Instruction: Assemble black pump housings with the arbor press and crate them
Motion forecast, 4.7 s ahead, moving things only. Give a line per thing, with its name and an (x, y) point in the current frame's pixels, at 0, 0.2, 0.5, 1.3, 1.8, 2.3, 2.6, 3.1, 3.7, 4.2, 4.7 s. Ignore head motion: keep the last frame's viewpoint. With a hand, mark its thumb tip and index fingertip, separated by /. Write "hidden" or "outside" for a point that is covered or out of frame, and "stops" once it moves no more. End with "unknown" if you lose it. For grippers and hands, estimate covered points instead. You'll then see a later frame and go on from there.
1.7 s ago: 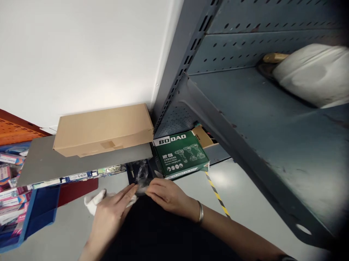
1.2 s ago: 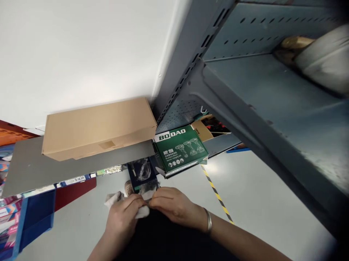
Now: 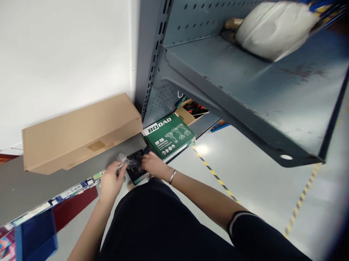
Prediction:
small clear plastic parts bag: (124, 160) (127, 162) hidden hidden hidden hidden (137, 164) hidden hidden hidden hidden
larger clear plastic bag: (139, 159) (143, 163) (145, 160) (133, 166) (137, 166) (138, 165) (106, 185) (101, 199) (98, 198) (102, 206) outside
small dark parts drawer: (137, 168) (137, 168) (137, 168) (137, 168) (137, 168) (137, 168) (137, 168) (136, 169) (132, 165) (132, 164) (135, 188)
white work glove: (102, 184) (103, 182) (104, 180) (128, 190) (129, 190) (129, 191) (109, 211) (104, 230) (97, 229) (105, 241) outside
white work glove: (102, 184) (103, 182) (104, 180) (128, 190) (129, 190) (129, 191) (109, 211) (104, 230) (97, 229) (105, 241) outside
left hand: (125, 165)/(123, 166) (124, 169)/(123, 170) (135, 174)/(138, 170) (132, 169)/(132, 169) (132, 167)/(132, 168) (126, 168)/(126, 171) (103, 190)/(103, 187) (97, 207)/(98, 200) (90, 205)/(94, 197) (95, 216)/(97, 211) outside
right hand: (140, 167)/(144, 170) (147, 156)/(151, 164) (151, 152)/(150, 160) (139, 169)/(140, 170) (146, 167)/(138, 170) (146, 165)/(140, 155) (150, 178)/(144, 177) (127, 164)/(127, 159) (116, 176)/(122, 160) (136, 174)/(137, 172) (140, 220)/(139, 220)

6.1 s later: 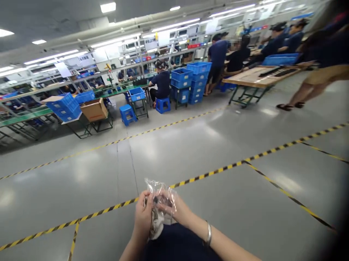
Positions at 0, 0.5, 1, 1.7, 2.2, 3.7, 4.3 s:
larger clear plastic bag: (161, 196) (141, 140) (122, 115) (98, 106) (84, 101) (58, 101) (56, 103)
white work glove: (156, 225) (139, 152) (117, 119) (100, 108) (83, 105) (55, 104) (48, 105)
white work glove: (156, 225) (139, 152) (117, 119) (100, 108) (83, 105) (55, 104) (48, 105)
left hand: (153, 194)/(155, 195) (135, 140)/(136, 147) (116, 114)/(118, 119) (95, 106)/(97, 109) (82, 103)/(83, 106) (55, 102)/(56, 104) (50, 103)/(50, 105)
right hand: (156, 206)/(156, 200) (138, 139)/(138, 142) (121, 112)/(122, 117) (104, 99)/(105, 102) (85, 99)/(88, 101) (55, 99)/(57, 101) (54, 102)/(57, 103)

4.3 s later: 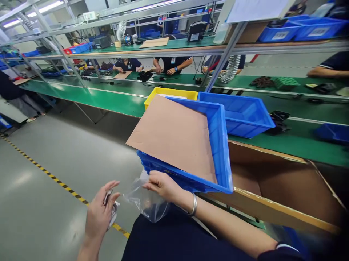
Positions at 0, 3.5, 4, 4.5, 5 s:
white work glove: (112, 213) (158, 179) (219, 210) outside outside
white work glove: (112, 213) (158, 179) (219, 210) outside outside
left hand: (120, 191)/(119, 186) (172, 170)/(173, 171) unknown
right hand: (142, 185)/(152, 190) (188, 198)/(184, 197) (207, 227)/(201, 224) outside outside

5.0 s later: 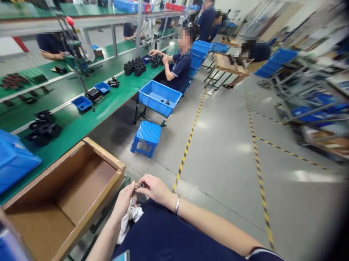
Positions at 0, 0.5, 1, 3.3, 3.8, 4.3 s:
white work glove: (130, 216) (139, 152) (151, 118) (102, 119) (104, 120) (103, 115)
white work glove: (130, 216) (139, 151) (151, 117) (95, 120) (96, 122) (102, 114)
small metal bearings: (142, 186) (145, 135) (145, 109) (100, 109) stops
left hand: (137, 184)/(141, 191) (144, 133)/(144, 141) (144, 106)/(144, 112) (97, 111)/(99, 112) (98, 111)/(99, 111) (92, 108)/(94, 109)
right hand: (136, 192)/(139, 188) (143, 139)/(143, 137) (147, 111)/(144, 110) unknown

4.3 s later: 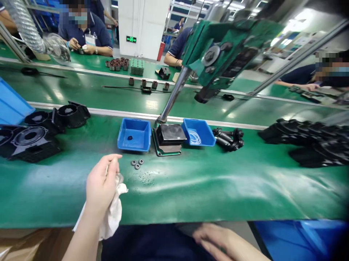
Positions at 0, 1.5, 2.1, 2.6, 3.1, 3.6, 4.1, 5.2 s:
white work glove: (111, 214) (152, 215) (177, 178) (195, 185) (183, 200) (180, 198) (193, 196) (228, 200)
white work glove: (107, 215) (89, 176) stops
left hand: (116, 159)/(121, 159) (62, 169)/(57, 167) (178, 198)/(181, 198) (194, 203)/(193, 207) (180, 207)/(176, 193) (165, 202)/(154, 185) (187, 203)/(190, 199) (253, 238)/(244, 234)
right hand: (202, 238)/(196, 239) (169, 218)/(160, 219) (189, 201)/(185, 197) (201, 194)/(203, 184) (199, 219)/(191, 214) (202, 239)/(202, 244) (216, 247)/(206, 233) (244, 196)/(204, 191)

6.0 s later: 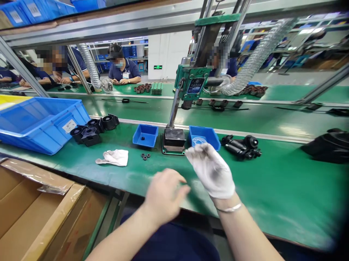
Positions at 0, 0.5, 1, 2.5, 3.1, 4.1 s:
white work glove: (114, 157) (130, 169) (121, 171) hidden hidden hidden
left hand: (185, 184)/(183, 181) (120, 179)/(122, 179) (118, 192)/(120, 184) (138, 152)/(136, 145) (152, 159)/(148, 161) (190, 173)/(193, 171)
right hand: (207, 145)/(205, 147) (134, 190)/(133, 176) (122, 179)/(122, 178) (120, 205)/(126, 203) (207, 184)/(199, 185) (233, 143)/(236, 140)

